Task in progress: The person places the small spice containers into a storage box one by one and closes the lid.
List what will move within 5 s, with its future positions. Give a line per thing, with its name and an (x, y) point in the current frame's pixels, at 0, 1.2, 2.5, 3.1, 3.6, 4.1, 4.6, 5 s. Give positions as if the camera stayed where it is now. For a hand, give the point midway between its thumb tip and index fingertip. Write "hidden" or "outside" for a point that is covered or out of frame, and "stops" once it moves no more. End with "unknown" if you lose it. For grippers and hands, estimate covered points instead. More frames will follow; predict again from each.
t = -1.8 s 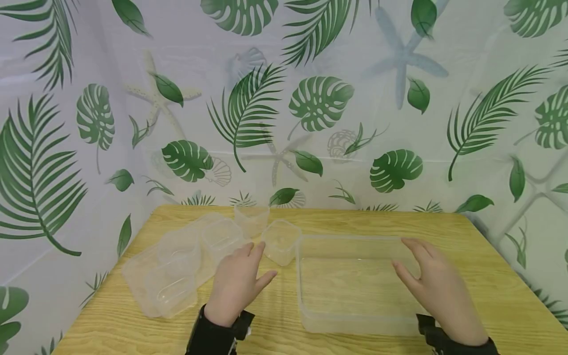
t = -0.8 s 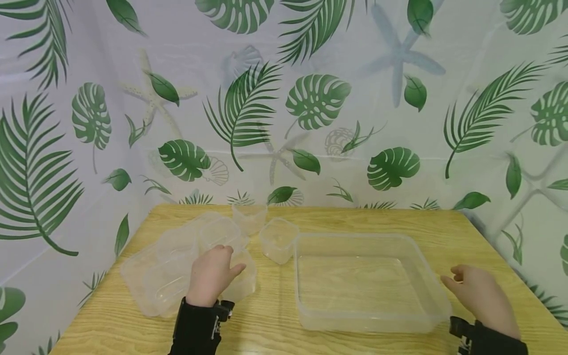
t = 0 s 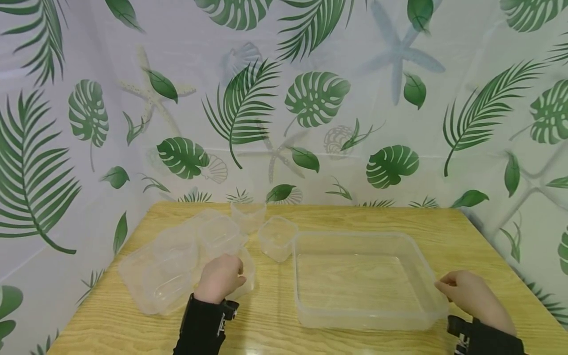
small clear plastic container: (235, 274) (241, 266) (311, 253) (318, 270) (318, 278) (319, 285) stops
left hand: (256, 270) (257, 262) (321, 268) (323, 280) (328, 284) (330, 289) (328, 299) (328, 294)

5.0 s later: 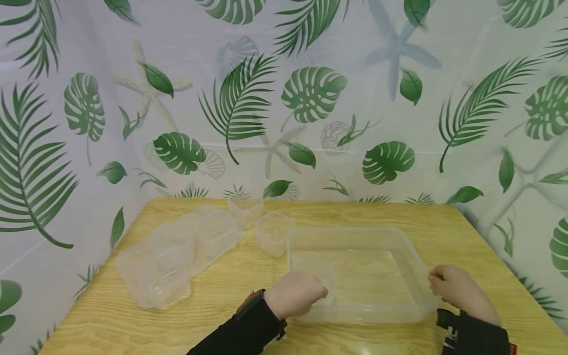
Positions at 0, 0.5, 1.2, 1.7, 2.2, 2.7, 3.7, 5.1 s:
small clear plastic container: (313, 282) (315, 283) (327, 278) (338, 266) (359, 259) (375, 255) (388, 253) (389, 253)
left hand: (324, 288) (324, 283) (338, 264) (351, 254) (368, 250) (383, 253) (395, 253) (321, 229)

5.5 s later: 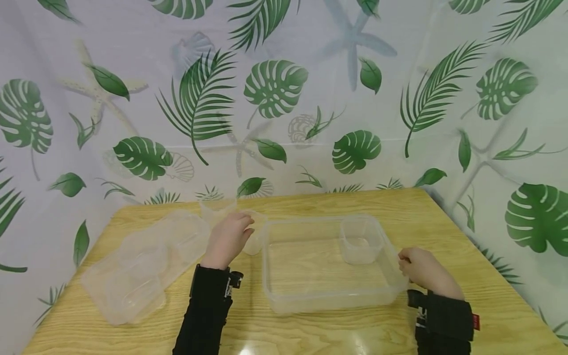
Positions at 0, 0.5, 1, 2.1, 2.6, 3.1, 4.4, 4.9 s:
small clear plastic container: (250, 232) (250, 232) (250, 232) (244, 236) (239, 235) (249, 218) (290, 244) (287, 256)
left hand: (266, 223) (263, 235) (261, 238) (259, 239) (256, 232) (266, 226) (299, 250) (294, 258)

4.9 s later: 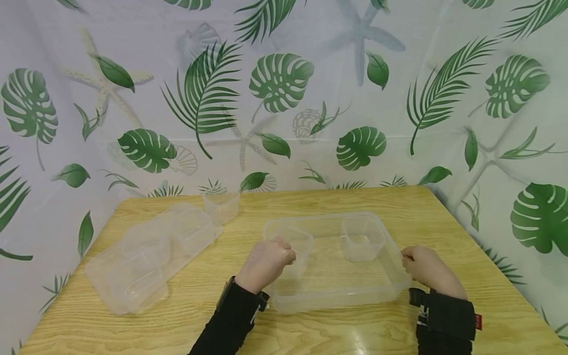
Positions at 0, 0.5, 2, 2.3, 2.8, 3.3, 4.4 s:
small clear plastic container: (290, 251) (290, 256) (296, 249) (303, 244) (310, 242) (322, 241) (325, 241)
left hand: (297, 254) (295, 250) (306, 263) (315, 257) (321, 255) (331, 253) (339, 257)

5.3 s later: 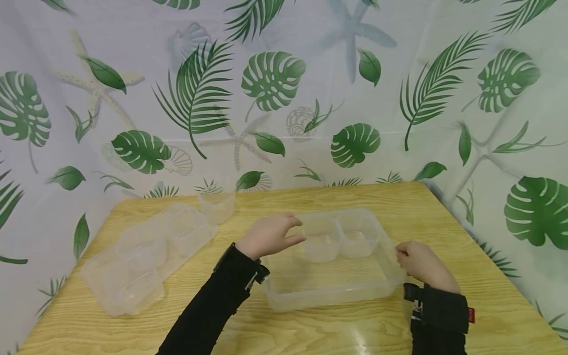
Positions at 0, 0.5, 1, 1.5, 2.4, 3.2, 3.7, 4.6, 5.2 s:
small clear plastic container: (136, 286) (136, 286) (136, 286) (136, 286) (136, 286) (136, 286) (136, 286) (142, 278) (148, 269)
left hand: (311, 228) (279, 224) (281, 235) (282, 239) (226, 236) (172, 247) (173, 260) (172, 262) (172, 254)

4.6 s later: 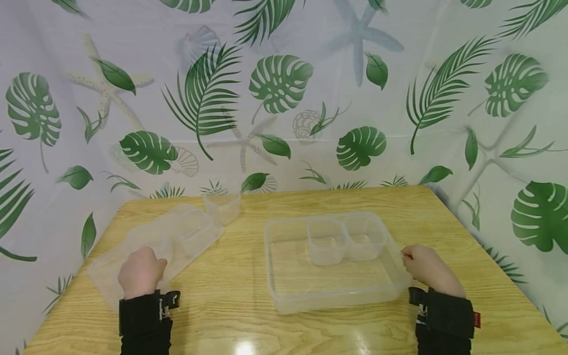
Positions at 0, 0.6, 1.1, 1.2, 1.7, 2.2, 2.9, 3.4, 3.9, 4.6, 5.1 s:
small clear plastic container: (149, 278) (156, 269) (170, 259) (173, 257) (189, 246) (203, 236) (235, 227) (270, 228) (287, 245) (288, 261) (288, 262)
left hand: (179, 262) (179, 254) (187, 252) (190, 251) (209, 248) (222, 247) (252, 238) (278, 243) (291, 258) (293, 263) (301, 269)

